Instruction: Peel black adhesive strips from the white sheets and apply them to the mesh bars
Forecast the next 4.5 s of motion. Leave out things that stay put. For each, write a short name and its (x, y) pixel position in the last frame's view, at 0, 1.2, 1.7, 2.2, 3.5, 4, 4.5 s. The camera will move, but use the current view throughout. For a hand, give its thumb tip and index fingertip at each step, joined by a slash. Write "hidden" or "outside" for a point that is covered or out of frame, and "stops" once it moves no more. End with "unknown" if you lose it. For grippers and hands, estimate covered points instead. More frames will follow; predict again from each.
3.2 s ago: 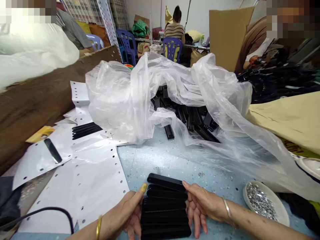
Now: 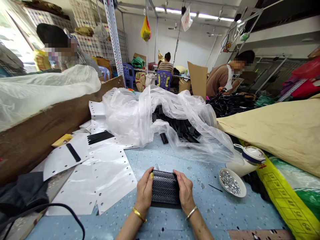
black mesh bar: (166, 199) (170, 204) stops
white backing sheet with black strips: (111, 168) (110, 198) (114, 237) outside outside outside outside
black adhesive strip: hidden hidden (107, 204) outside outside hidden hidden
black adhesive strip: hidden hidden (104, 200) (114, 237) hidden hidden hidden
left hand: (152, 173)/(155, 168) outside/(121, 226) outside outside outside outside outside
right hand: (178, 173)/(171, 171) (137, 216)/(131, 209) outside outside outside outside outside

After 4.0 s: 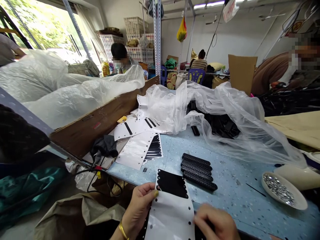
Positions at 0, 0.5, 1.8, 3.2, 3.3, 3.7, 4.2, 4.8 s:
black mesh bar: (199, 183) (199, 183) (199, 183) (199, 183) (199, 183) (199, 183) (196, 186) (193, 188)
white backing sheet with black strips: (170, 215) (169, 214) hidden (148, 167) stops
black adhesive strip: hidden hidden hidden (198, 187) (201, 189) (215, 182) (207, 185) (196, 182)
right hand: (194, 213)/(195, 223) (188, 210)/(182, 198) unknown

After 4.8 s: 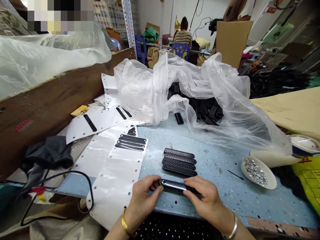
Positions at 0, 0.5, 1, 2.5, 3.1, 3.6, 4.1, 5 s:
black mesh bar: (176, 188) (175, 187) (175, 187) (175, 187) (175, 186) (174, 185) (175, 186) (182, 186)
left hand: (160, 186)/(163, 180) (160, 186)/(162, 181) (161, 186)/(163, 181) (160, 186)/(162, 181) (161, 185)/(164, 181) (161, 184)/(164, 182) (161, 185)/(164, 182) (179, 188)/(180, 180)
right hand: (186, 188)/(183, 185) (186, 189)/(182, 185) (184, 189)/(182, 186) (184, 187)/(181, 185) (185, 189)/(182, 183) (187, 190)/(182, 182) (186, 190)/(184, 181) (191, 191)/(192, 180)

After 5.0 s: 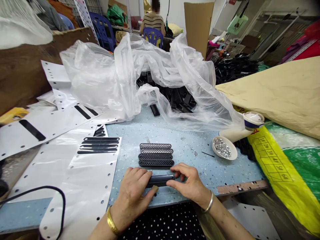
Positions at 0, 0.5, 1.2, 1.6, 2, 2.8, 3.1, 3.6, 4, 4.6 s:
black mesh bar: (158, 181) (160, 180) (158, 182) (157, 182) (147, 187) (147, 186) (152, 186) (144, 190) (144, 190) (154, 187)
black adhesive strip: (158, 179) (160, 178) (158, 180) (157, 180) (147, 185) (147, 185) (152, 185) (144, 187) (144, 188) (154, 184)
left hand: (154, 183)/(155, 176) (157, 184)/(155, 183) (157, 184)/(157, 183) (153, 188)/(155, 175) (140, 189)/(144, 186) (139, 191)/(143, 180) (140, 192)/(142, 178) (140, 184)/(141, 190) (136, 182)/(139, 186) (139, 184)/(140, 191)
right hand: (168, 183)/(169, 171) (162, 180)/(165, 176) (165, 170)/(170, 182) (173, 170)/(169, 176) (156, 180)/(153, 184) (148, 181)/(152, 187) (148, 179)/(153, 186) (148, 179)/(153, 189) (149, 179)/(153, 188) (171, 178)/(175, 187)

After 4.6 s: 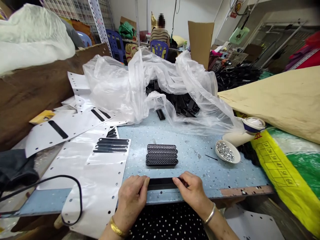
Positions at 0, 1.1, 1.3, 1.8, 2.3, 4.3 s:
white backing sheet with black strips: (98, 181) (107, 225) outside outside outside (111, 149)
black adhesive strip: (110, 151) (112, 196) (117, 207) (119, 213) (119, 216) (171, 185)
left hand: (147, 179)/(148, 187) outside (84, 236)/(93, 233) (91, 237)/(95, 231) (97, 235)/(102, 231) (87, 151)/(82, 144)
right hand: (176, 176)/(180, 186) (104, 224)/(99, 212) (115, 227)/(106, 226) (112, 228)/(104, 222) (104, 229)/(96, 223) (161, 190)/(158, 183)

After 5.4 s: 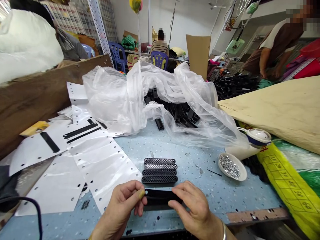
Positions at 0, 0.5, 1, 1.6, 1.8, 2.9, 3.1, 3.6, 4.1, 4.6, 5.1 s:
black mesh bar: (159, 179) (159, 179) (161, 178) (163, 185) stops
black adhesive strip: (164, 196) (177, 185) (171, 179) (163, 183) (162, 184) stops
left hand: (149, 189)/(147, 196) (141, 184)/(139, 181) (148, 178)/(148, 177) (143, 188)/(147, 177) (143, 188)/(148, 181) stops
right hand: (176, 199)/(170, 192) (183, 190)/(178, 187) (178, 182)/(174, 179) (175, 186)/(170, 184) (172, 187)/(167, 185) stops

